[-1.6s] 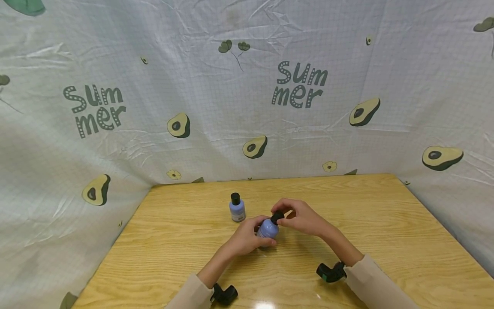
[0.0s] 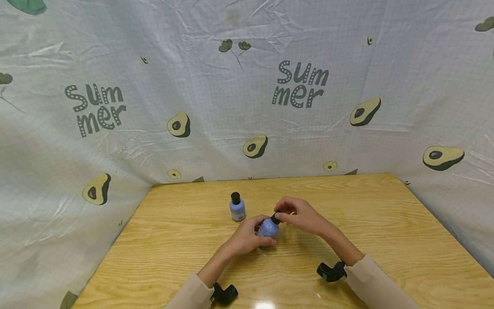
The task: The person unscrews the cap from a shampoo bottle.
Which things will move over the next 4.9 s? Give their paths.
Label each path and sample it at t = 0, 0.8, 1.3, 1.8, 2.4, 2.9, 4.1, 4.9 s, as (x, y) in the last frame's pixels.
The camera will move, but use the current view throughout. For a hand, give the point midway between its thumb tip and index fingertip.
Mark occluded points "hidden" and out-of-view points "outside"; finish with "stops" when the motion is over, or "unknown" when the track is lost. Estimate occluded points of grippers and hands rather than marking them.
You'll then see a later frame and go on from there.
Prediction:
lavender shampoo bottle: (267, 232) (267, 231) (267, 231) (267, 230) (268, 230) (267, 230) (269, 211) (271, 196)
black bottle cap: (277, 216) (277, 216) (278, 216) (284, 209) (292, 202) (299, 198) (303, 200) (302, 201)
left hand: (272, 229) (272, 230) (272, 230) (271, 229) (270, 228) (270, 230) (271, 206) (272, 192)
right hand: (272, 214) (272, 216) (272, 216) (278, 208) (287, 201) (292, 196) (298, 198) (297, 200)

